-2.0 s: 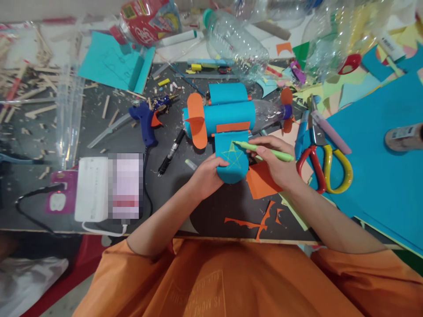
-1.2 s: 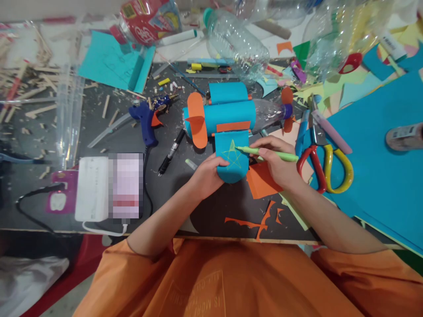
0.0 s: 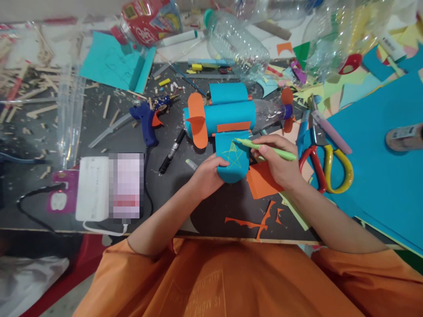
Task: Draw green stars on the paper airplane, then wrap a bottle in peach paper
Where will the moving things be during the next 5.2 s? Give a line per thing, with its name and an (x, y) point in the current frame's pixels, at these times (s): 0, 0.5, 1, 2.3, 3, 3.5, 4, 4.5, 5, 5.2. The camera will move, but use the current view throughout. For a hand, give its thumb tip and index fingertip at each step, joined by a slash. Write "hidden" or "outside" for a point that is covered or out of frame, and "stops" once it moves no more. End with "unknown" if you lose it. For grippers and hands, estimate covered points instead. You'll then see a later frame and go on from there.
light green marker: (265, 149) (268, 153) (268, 155) (258, 163) stops
right hand: (257, 146)/(252, 145) (254, 150)/(252, 150) (255, 151)/(253, 152) (243, 159)/(237, 161) stops

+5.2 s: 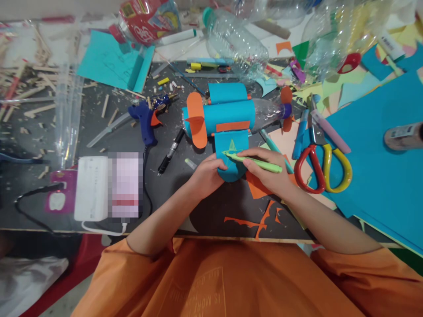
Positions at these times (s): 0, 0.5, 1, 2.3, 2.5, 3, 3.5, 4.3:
light green marker: (254, 162) (255, 163) (255, 161) (257, 163) (256, 161) (271, 153) (269, 160) (270, 163)
right hand: (241, 160)/(235, 161) (242, 159)/(236, 161) (242, 158)/(235, 159) (244, 159)/(237, 161) (244, 157)/(236, 157) (266, 144)/(254, 148) (253, 156)/(250, 153) (249, 159)/(250, 161)

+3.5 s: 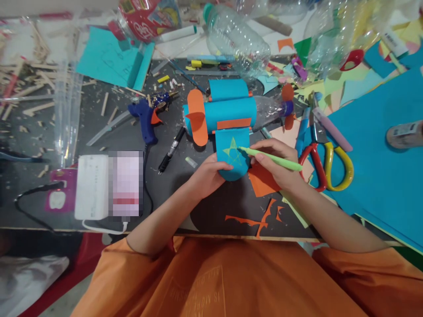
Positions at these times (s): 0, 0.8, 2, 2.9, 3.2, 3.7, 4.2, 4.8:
right hand: (254, 154)/(251, 151) (250, 157)/(251, 159) (248, 160)/(248, 163) (249, 157)/(250, 160) (247, 160)/(245, 163) (251, 156)/(250, 158) (249, 158)/(247, 160) (249, 158)/(246, 160)

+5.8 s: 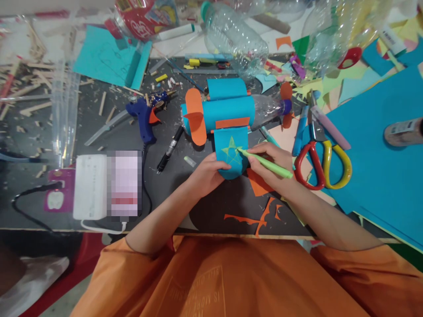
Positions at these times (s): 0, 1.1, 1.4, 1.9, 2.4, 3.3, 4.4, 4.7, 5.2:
light green marker: (265, 163) (266, 160) (259, 164) (258, 164) (258, 169) (258, 169) stops
left hand: (234, 166)/(235, 158) (235, 172)/(241, 157) (233, 174)/(240, 156) (231, 175)/(235, 159) (231, 175)/(243, 154) (229, 176)/(243, 153) (229, 175)/(243, 155) (229, 175)/(235, 161) (229, 175)/(236, 160)
right hand: (247, 157)/(244, 159) (249, 156)/(244, 153) (241, 161)/(241, 161) (240, 162)/(239, 163) (238, 167)/(239, 171) (239, 166)/(239, 170) (239, 165)/(241, 169) (242, 160)/(241, 162) (241, 163)/(241, 167)

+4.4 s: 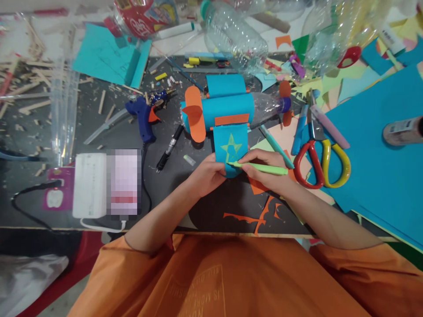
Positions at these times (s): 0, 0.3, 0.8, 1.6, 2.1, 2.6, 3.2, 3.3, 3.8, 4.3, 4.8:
light green marker: (258, 167) (259, 163) (260, 165) (261, 164) (261, 165) (261, 165) (261, 167) (261, 166) (272, 156) (270, 160) (266, 163)
left hand: (228, 174)/(242, 154) (228, 173)/(234, 159) (228, 174)/(235, 159) (229, 174)/(237, 158) (229, 174)/(238, 159) (228, 174)/(241, 155) (229, 174)/(242, 154) (229, 173)/(243, 153) (229, 172)/(236, 158) (240, 170)/(241, 149) (239, 169)/(239, 152)
right hand: (239, 164)/(240, 168) (242, 159)/(240, 161) (241, 161)/(241, 166) (242, 160)/(242, 162) (243, 160)/(242, 165) (242, 161)/(241, 165) (242, 162)/(241, 166) (243, 162)/(241, 165) (255, 149)/(247, 151) (249, 155)/(246, 155) (244, 158)/(243, 161)

